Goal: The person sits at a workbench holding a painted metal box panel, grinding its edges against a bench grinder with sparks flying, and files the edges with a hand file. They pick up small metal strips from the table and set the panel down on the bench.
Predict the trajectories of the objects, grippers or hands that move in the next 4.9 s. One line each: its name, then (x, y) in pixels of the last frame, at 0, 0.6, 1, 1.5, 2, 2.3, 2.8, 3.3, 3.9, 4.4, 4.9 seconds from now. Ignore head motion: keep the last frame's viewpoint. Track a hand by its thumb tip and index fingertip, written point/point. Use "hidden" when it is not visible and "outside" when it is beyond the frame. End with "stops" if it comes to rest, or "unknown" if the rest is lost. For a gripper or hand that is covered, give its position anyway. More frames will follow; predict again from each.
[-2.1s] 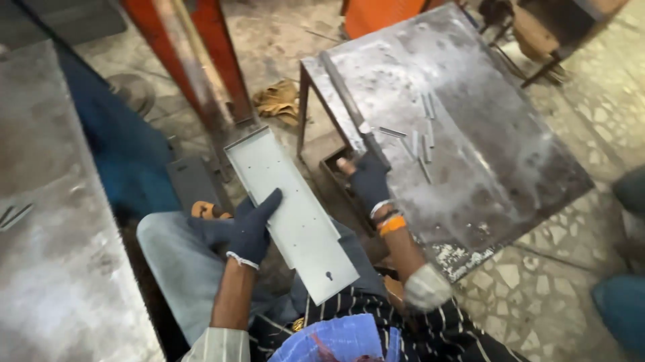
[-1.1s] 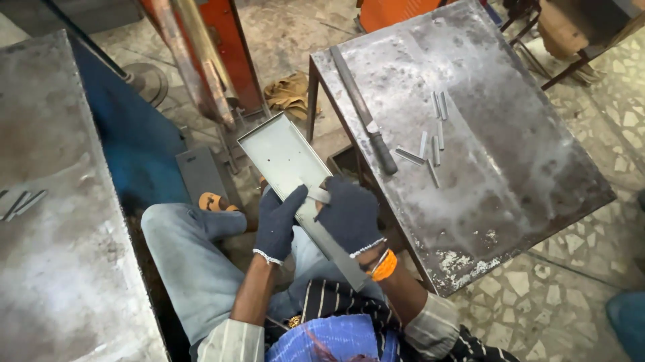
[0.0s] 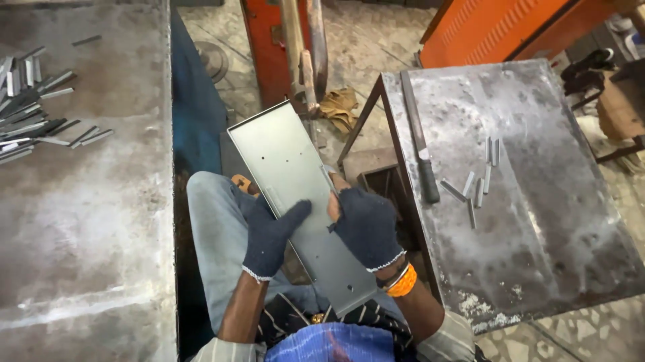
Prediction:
grey metal box panel: (302, 206) (304, 176) (305, 166) (309, 174) (309, 161) (299, 127) (299, 131) (307, 141) (252, 182) (104, 338) (89, 357)
small flat metal plate: hidden hidden hidden hidden hidden hidden hidden hidden hidden (197, 284) (214, 266)
small narrow metal strip: (329, 179) (334, 140) (333, 126) (334, 129) (338, 126) hidden hidden hidden hidden hidden hidden
left hand: (305, 205)/(301, 192) (306, 160)/(298, 144) (306, 143)/(301, 127) (307, 146)/(303, 131) (308, 133)/(304, 119) (296, 95)/(297, 80) (294, 98)/(294, 83) (298, 121)/(297, 105) (239, 183)/(229, 166) (75, 348)/(68, 345) (155, 250)/(120, 242)
right hand: (330, 197)/(331, 174) (334, 157)/(339, 142) (335, 139)/(349, 149) (335, 142)/(346, 149) (339, 139)/(355, 148) (341, 134)/(344, 124) (334, 141)/(339, 135) (342, 166)/(348, 163) (272, 174)/(289, 182) (209, 291)/(220, 277) (220, 274)/(236, 271)

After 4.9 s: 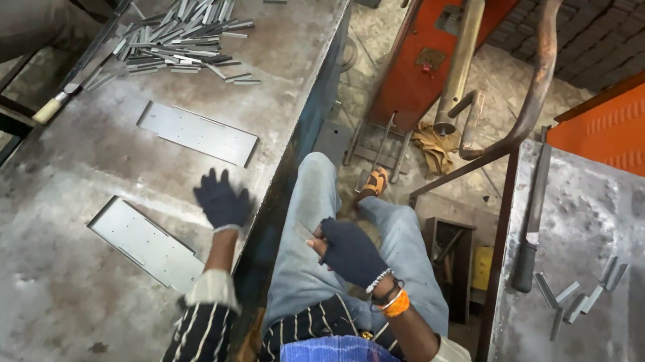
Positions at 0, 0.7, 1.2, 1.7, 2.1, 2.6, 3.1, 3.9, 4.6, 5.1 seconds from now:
grey metal box panel: (198, 134) (249, 160) (261, 192) (305, 171) (401, 235) (500, 281) (478, 277) (479, 253) (453, 252) (481, 220)
small flat metal plate: (304, 232) (330, 226) (329, 226) (364, 192) (421, 218) hidden hidden (459, 245) hidden hidden
left hand: (246, 191)/(225, 170) (280, 177)/(247, 143) (280, 191)/(259, 162) (297, 142)/(292, 134) (387, 201)/(388, 196) (469, 243)/(467, 235) (447, 238)/(445, 234) (432, 235)/(431, 225) (413, 238)/(411, 226) (439, 212)/(432, 195)
right hand: (308, 242)/(319, 246) (335, 234)/(342, 241) (334, 236)/(340, 241) (366, 205)/(363, 205) (427, 227)/(424, 228) (544, 277)/(554, 284) (547, 290)/(563, 297) (463, 250)/(470, 248) (454, 253)/(478, 236) (473, 227)/(490, 199)

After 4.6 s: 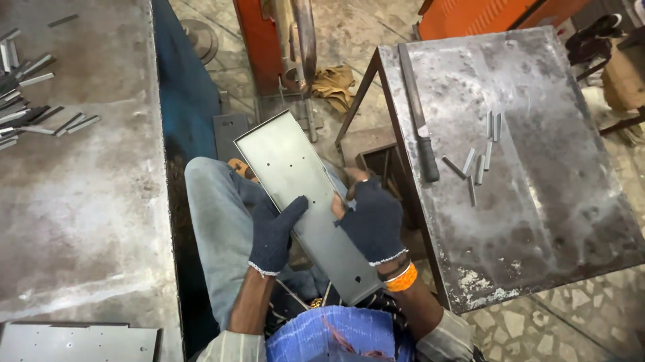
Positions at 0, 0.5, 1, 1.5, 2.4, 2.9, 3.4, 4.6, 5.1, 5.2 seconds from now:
grey metal box panel: (307, 206) (297, 167) (302, 122) (306, 117) (293, 52) (294, 71) (288, 106) (114, 339) (81, 347) (82, 347)
small flat metal plate: hidden hidden hidden hidden hidden hidden hidden (179, 304) (191, 292) (192, 291)
left hand: (302, 202)/(300, 190) (299, 170)/(290, 156) (293, 123)/(289, 108) (296, 121)/(293, 107) (287, 65)/(288, 55) (291, 83)/(290, 70) (288, 105)/(286, 87) (80, 361)/outside (110, 321)/outside (110, 322)/outside
right hand: (335, 198)/(346, 172) (331, 169)/(329, 136) (325, 128)/(337, 130) (325, 127)/(338, 127) (333, 115)/(341, 111) (337, 132)/(342, 127) (339, 150)/(347, 145) (191, 308)/(202, 294) (202, 297)/(214, 286) (202, 296)/(213, 285)

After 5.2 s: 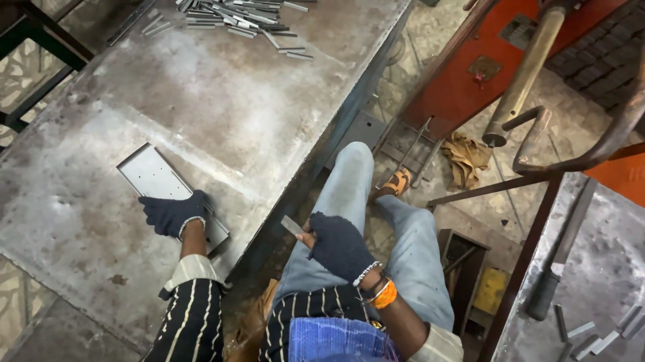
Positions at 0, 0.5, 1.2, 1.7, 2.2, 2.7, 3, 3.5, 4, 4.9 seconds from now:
grey metal box panel: (172, 197) (195, 216) hidden hidden hidden (319, 206) stops
hand file with dark handle: (563, 249) (563, 249) (569, 240) (523, 243) (530, 171) (521, 166) (500, 186) (495, 204) (511, 186) (515, 184)
small flat metal plate: (292, 226) (322, 200) (426, 223) hidden hidden hidden hidden hidden hidden hidden
left hand: (198, 195)/(137, 201) (233, 183)/(194, 172) (437, 197)/(445, 210) (475, 176)/(475, 159) (575, 118)/(572, 132) (574, 97)/(562, 112) (554, 113)/(542, 124) (554, 125)/(535, 142) (572, 109)/(551, 125) (561, 105)/(563, 118)
right hand: (297, 236)/(307, 235) (330, 212)/(329, 209) (536, 262)/(549, 266) (515, 259)/(508, 258) (526, 265)/(529, 217) (535, 209)/(510, 197) (512, 216)/(490, 220) (506, 242)/(489, 221) (524, 226)/(507, 210) (549, 209)/(521, 216)

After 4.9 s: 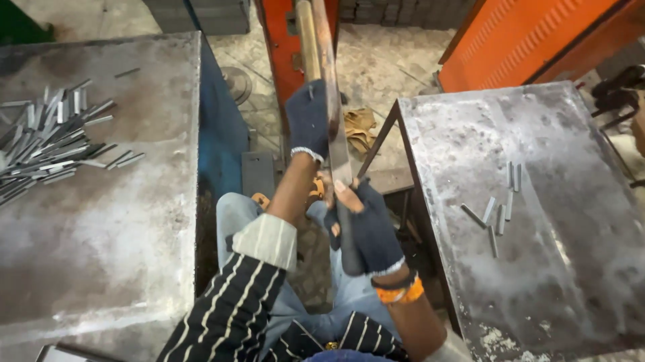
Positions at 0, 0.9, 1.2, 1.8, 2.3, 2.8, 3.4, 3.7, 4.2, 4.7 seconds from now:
hand file with dark handle: (339, 161) (336, 131) (343, 160) (351, 145) (313, 143) (286, 166) (313, 148) (324, 182) (315, 166) (318, 149)
left hand: (320, 86)/(332, 92) (310, 56)/(319, 73) (315, 106)/(315, 115) (307, 123)/(305, 124) (262, 135)/(269, 144) (235, 135)/(242, 143) (282, 62)/(295, 85) (302, 98)/(309, 106) (300, 73)/(301, 82) (274, 63)/(284, 85)
right hand: (338, 182)/(330, 198) (338, 175)/(337, 175) (385, 246)/(380, 194) (435, 192)/(411, 165) (402, 148)/(366, 131) (351, 197)/(329, 166) (331, 203)/(325, 179) (340, 245)/(344, 219) (315, 221)/(322, 194) (345, 205)/(341, 179)

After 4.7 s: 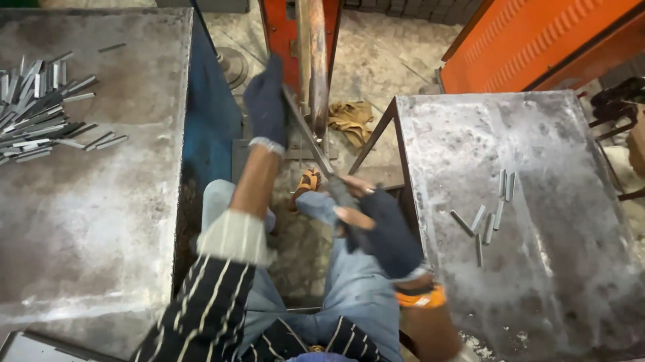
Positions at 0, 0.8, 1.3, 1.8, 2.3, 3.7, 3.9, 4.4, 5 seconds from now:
hand file with dark handle: (314, 149) (275, 162) (353, 154) (319, 197) (320, 151) (321, 159) (325, 158) (324, 175) (320, 168)
small flat metal plate: hidden (224, 204) (238, 201) (252, 198) (266, 195) hidden hidden hidden hidden
left hand: (273, 54)/(283, 78) (189, 167)/(195, 172) (304, 191)/(302, 190) (311, 249)/(306, 248) (247, 153)/(246, 158) (296, 65)/(303, 84) (301, 65)/(314, 73) (330, 95)/(339, 91) (335, 90)/(349, 70)
right hand: (339, 211)/(336, 181) (389, 137)/(394, 132) (498, 40)/(464, 57) (346, 43)/(345, 49) (460, 117)/(458, 127) (347, 233)/(337, 227) (335, 210)/(320, 208) (299, 232)/(312, 184) (282, 220)/(291, 192)

